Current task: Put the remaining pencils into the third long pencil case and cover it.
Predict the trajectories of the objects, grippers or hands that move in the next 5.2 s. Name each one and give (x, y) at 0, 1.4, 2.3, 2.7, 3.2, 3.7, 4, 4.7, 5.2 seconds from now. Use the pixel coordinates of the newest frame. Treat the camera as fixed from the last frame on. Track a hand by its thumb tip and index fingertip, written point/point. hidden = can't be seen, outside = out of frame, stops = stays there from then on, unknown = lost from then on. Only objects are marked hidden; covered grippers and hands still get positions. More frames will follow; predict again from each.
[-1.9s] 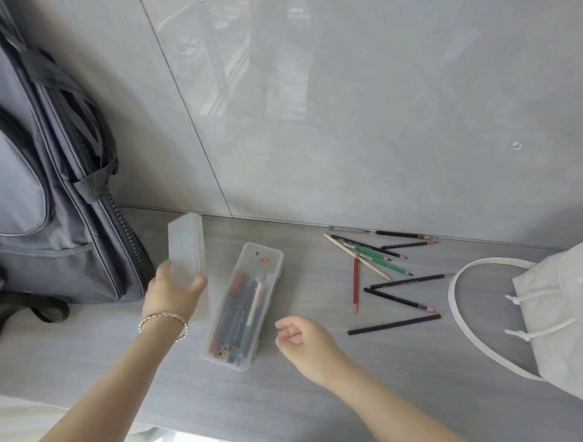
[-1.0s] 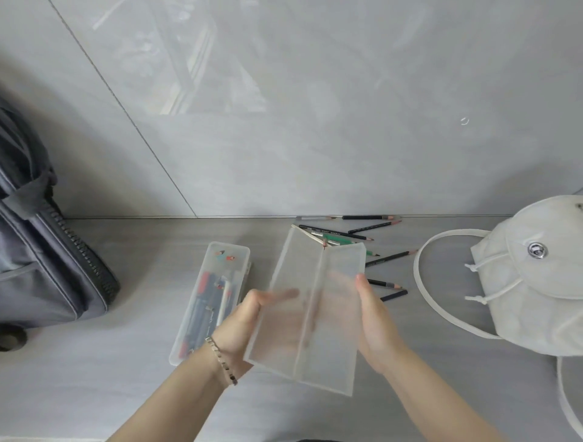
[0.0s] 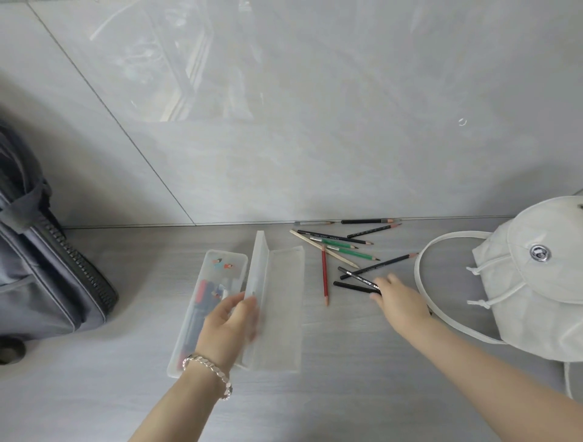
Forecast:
slim frosted pencil case: (273, 305) (298, 299) (289, 269) (279, 276) (279, 287) (284, 296) (296, 305) (302, 306) (294, 303)
plain black pencil: (364, 281) (286, 299) (278, 263) (264, 273) (267, 284) (271, 297) (276, 301) (288, 310) (287, 306)
black pencil with silver band: (363, 289) (289, 318) (286, 261) (267, 274) (261, 293) (274, 309) (286, 324) (335, 329) (318, 288)
long black pencil: (379, 265) (379, 265) (381, 278) (340, 255) (355, 257) (417, 193) (354, 233) (323, 295) (296, 288)
natural wood pencil: (324, 249) (324, 249) (324, 249) (324, 249) (333, 254) (371, 223) (317, 256) (293, 310) (292, 308)
green pencil with white end: (352, 252) (352, 252) (351, 256) (341, 245) (359, 243) (359, 251) stops
left hand: (263, 296)/(261, 292) (291, 299)/(282, 286) (280, 273)/(272, 262) (265, 279)/(260, 270) (273, 297)/(263, 281) (271, 302)/(265, 288) (286, 312)/(280, 295) (298, 313)/(283, 297) (294, 301)/(278, 294)
right hand: (372, 289)/(378, 285) (294, 336)/(285, 325) (377, 271)/(382, 272) (344, 263)/(346, 257) (355, 265)/(360, 267) (394, 196)/(399, 197) (333, 219)/(338, 223) (323, 260)/(314, 249) (288, 317)/(286, 300)

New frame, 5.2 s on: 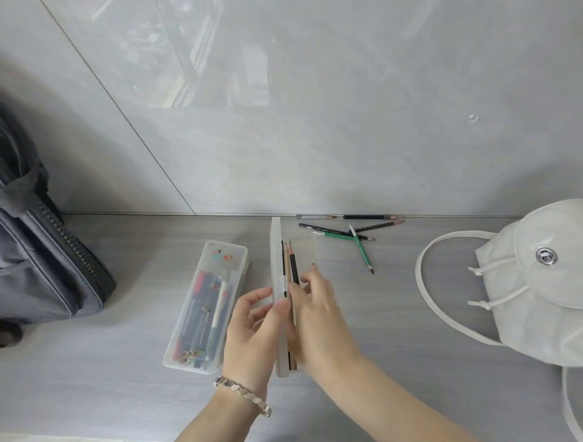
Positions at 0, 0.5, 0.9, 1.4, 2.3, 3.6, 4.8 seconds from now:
slim frosted pencil case: (293, 298) (294, 281) (279, 253) (276, 262) (286, 285) (301, 290) (292, 264)
plain black pencil: (286, 301) (284, 284) (268, 256) (265, 265) (274, 290) (290, 290) (280, 266)
black pencil with silver band: (320, 291) (307, 260) (292, 264) (288, 273) (297, 299) (314, 322) (302, 275)
long black pencil: (295, 283) (294, 279) (277, 241) (275, 250) (283, 282) (298, 289) (290, 252)
natural wood pencil: (291, 305) (289, 278) (273, 237) (271, 248) (278, 280) (293, 285) (286, 246)
green pencil with white end: (362, 250) (362, 250) hidden hidden (346, 277) hidden (311, 263)
black pencil with lettering: (336, 231) (336, 231) (336, 231) (328, 234) (362, 255) (308, 296) (294, 266)
short black patterned pencil: (377, 226) (377, 226) (377, 226) (377, 226) (377, 226) (377, 226) (367, 241)
black pencil with pink tip: (368, 217) (368, 217) (368, 217) (368, 217) (368, 217) (368, 217) (381, 230)
left hand: (293, 297)/(278, 288) (290, 276)/(279, 271) (277, 250)/(265, 246) (264, 259)/(258, 254) (285, 277)/(272, 275) (299, 284)/(287, 276) (282, 263)/(276, 258)
right hand: (287, 311)/(285, 294) (285, 291)/(288, 275) (342, 237)/(337, 226) (331, 233)/(331, 230) (351, 276)/(352, 271) (292, 288)/(294, 263) (371, 226)/(373, 233)

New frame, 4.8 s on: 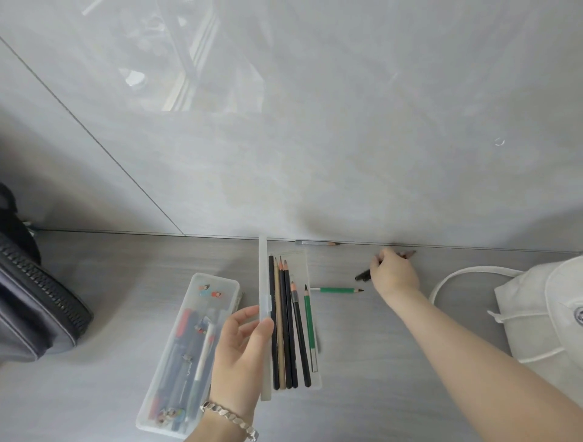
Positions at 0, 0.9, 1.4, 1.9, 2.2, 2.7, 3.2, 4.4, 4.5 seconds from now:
slim frosted pencil case: (288, 319) (297, 346) (301, 363) (299, 353) (302, 351) (296, 360) (300, 365) (244, 323) (243, 323)
plain black pencil: (274, 322) (282, 347) (285, 364) (280, 361) (285, 349) hidden hidden hidden hidden
black pencil with silver band: (300, 334) (313, 361) (313, 386) (308, 381) (311, 373) (306, 376) hidden (253, 336) (252, 336)
long black pencil: (285, 324) (294, 349) (299, 366) (293, 364) (296, 352) (294, 361) hidden (240, 326) (239, 326)
natural wood pencil: (280, 324) (288, 349) (292, 365) (286, 362) (290, 350) hidden hidden (233, 326) (232, 326)
green pencil with white end: (311, 326) (321, 339) hidden hidden hidden hidden hidden hidden hidden
black pencil with lettering: (291, 324) (302, 350) (305, 367) (300, 365) (304, 355) (300, 361) hidden (246, 325) (245, 325)
short black patterned pencil: (373, 272) (330, 356) (325, 374) (315, 385) (319, 381) hidden hidden (260, 340) (258, 340)
black pencil with pink tip: (390, 262) (332, 358) (329, 372) (322, 389) (325, 384) (317, 389) hidden (265, 339) (264, 338)
left hand: (276, 320)/(270, 308) (285, 348)/(277, 329) (291, 373)/(280, 342) (284, 382)/(276, 342) (286, 393)/(275, 344) (290, 400)/(274, 354) (308, 420)/(290, 374) (237, 321)/(221, 312) (236, 319)/(220, 313)
right hand: (378, 256)/(380, 264) (298, 351)/(302, 330) (307, 344)/(299, 322) (303, 325)/(311, 294) (307, 328)/(318, 295) (308, 313)/(311, 296) (322, 335)/(320, 333) (349, 293)/(350, 284) (351, 298)/(349, 290)

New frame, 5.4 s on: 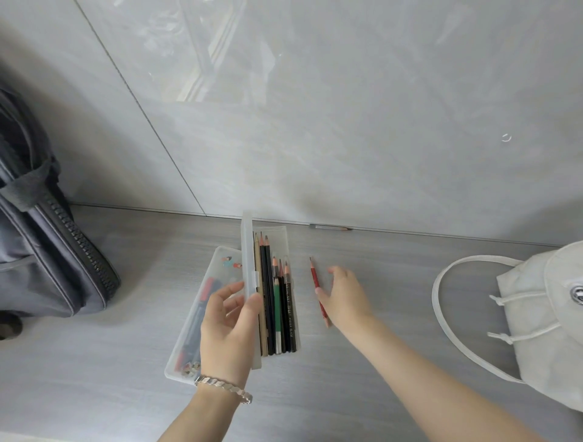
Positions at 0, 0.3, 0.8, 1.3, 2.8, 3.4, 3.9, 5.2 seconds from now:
slim frosted pencil case: (270, 292) (263, 277) (263, 266) (290, 288) (302, 300) (300, 304) (307, 307) (313, 306)
long black pencil: (267, 293) (260, 281) (259, 271) (286, 291) (298, 301) (301, 305) (308, 312) hidden
natural wood pencil: (261, 293) (253, 282) (254, 271) (280, 291) (289, 293) (295, 304) (302, 314) hidden
green pencil with white end: (278, 308) (270, 297) (269, 285) (297, 307) (311, 322) (311, 308) (321, 331) hidden
black pencil with lettering: (271, 293) (264, 281) (263, 271) (291, 291) (303, 302) (306, 305) (314, 313) hidden
black pencil with pink tip: (290, 306) (283, 294) (282, 282) (310, 305) (320, 316) (325, 311) (333, 327) hidden
red pencil: (319, 291) (316, 250) (329, 242) (340, 358) (334, 284) (316, 301) (327, 330) hidden
short grey pencil: (331, 227) (331, 227) (330, 248) (307, 310) hidden hidden hidden hidden
left hand: (257, 293)/(253, 282) (262, 276)/(245, 270) (258, 263)/(246, 258) (277, 281)/(269, 276) (288, 296)/(279, 289) (300, 303)/(282, 295) (298, 309)/(288, 293) (333, 378)/(305, 316)
right hand: (319, 284)/(327, 268) (323, 262)/(322, 253) (337, 248)/(338, 241) (329, 317)/(311, 312) (337, 284)/(321, 285) (302, 301)/(319, 270) (307, 312)/(323, 278) (309, 326)/(303, 337)

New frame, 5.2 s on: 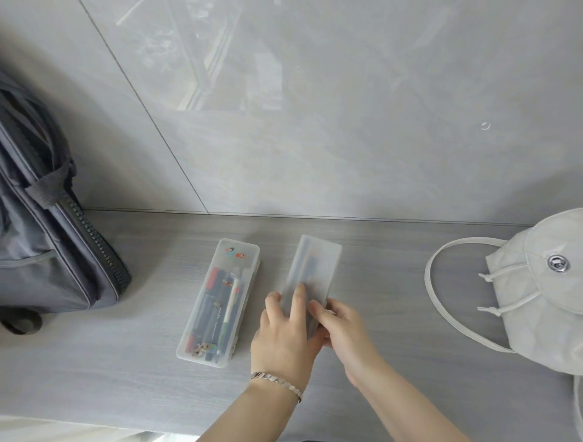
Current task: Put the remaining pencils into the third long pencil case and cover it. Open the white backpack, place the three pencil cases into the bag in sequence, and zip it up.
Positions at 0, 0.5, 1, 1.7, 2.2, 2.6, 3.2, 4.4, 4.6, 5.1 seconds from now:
slim frosted pencil case: (310, 284) (276, 298) (272, 308) stops
white quilted backpack: (545, 290) (545, 290) (545, 290) (546, 296) (391, 279) (371, 294) (368, 289) (369, 298) (366, 298) (391, 311)
left hand: (331, 351)/(303, 295) (278, 321)/(277, 290) (445, 294)/(430, 282) (509, 301)/(483, 295) (435, 279)/(414, 276) (395, 327)/(377, 311) (374, 291)/(364, 299) (369, 349)/(378, 294) (354, 366)/(366, 318) (372, 302)/(390, 286)
right hand: (307, 303)/(301, 311) (349, 325)/(347, 334) outside outside (455, 324)/(486, 285) (394, 319)/(404, 319) (386, 303)/(389, 322) (391, 326)/(406, 319) (356, 350)/(393, 330) (419, 227)/(451, 231)

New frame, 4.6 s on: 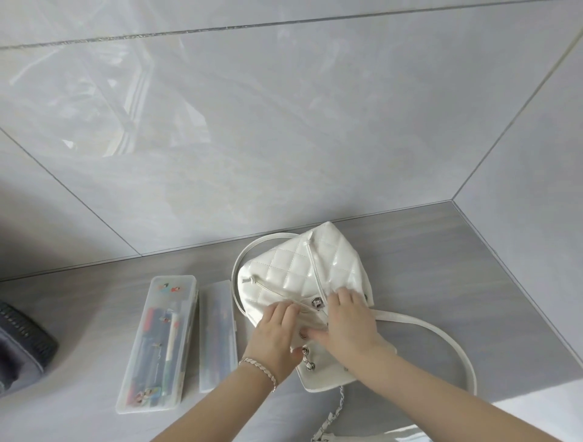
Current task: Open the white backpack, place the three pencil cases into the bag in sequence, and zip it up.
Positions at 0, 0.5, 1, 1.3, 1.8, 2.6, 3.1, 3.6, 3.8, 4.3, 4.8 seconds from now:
clear case of pens with stickers: (158, 343) (158, 343) (158, 343) (158, 343) (158, 343) (167, 333) (322, 256) (303, 276) (307, 296) (334, 301) (325, 302)
white quilted backpack: (308, 299) (317, 303) (323, 305) (329, 297) (318, 300) (319, 303) (324, 314) (319, 308) (324, 313) (336, 318) (334, 317)
left hand: (304, 366)/(306, 317) (300, 299)/(313, 281) (303, 295)/(295, 302) (308, 240)/(298, 239) (283, 224)/(276, 225) (200, 318)/(161, 285) (355, 262)/(311, 200) (253, 295)/(276, 263) (247, 302)/(286, 263) (262, 310)/(298, 259) (261, 304)/(299, 265)
right hand: (303, 350)/(332, 321) (312, 223)/(336, 220) (299, 290)/(293, 280) (343, 351)/(337, 334) (332, 365)/(339, 346) (311, 250)/(308, 251) (309, 242)/(309, 229) (319, 304)/(306, 259) (324, 305)/(309, 273) (276, 321)/(288, 291) (321, 303)/(348, 285)

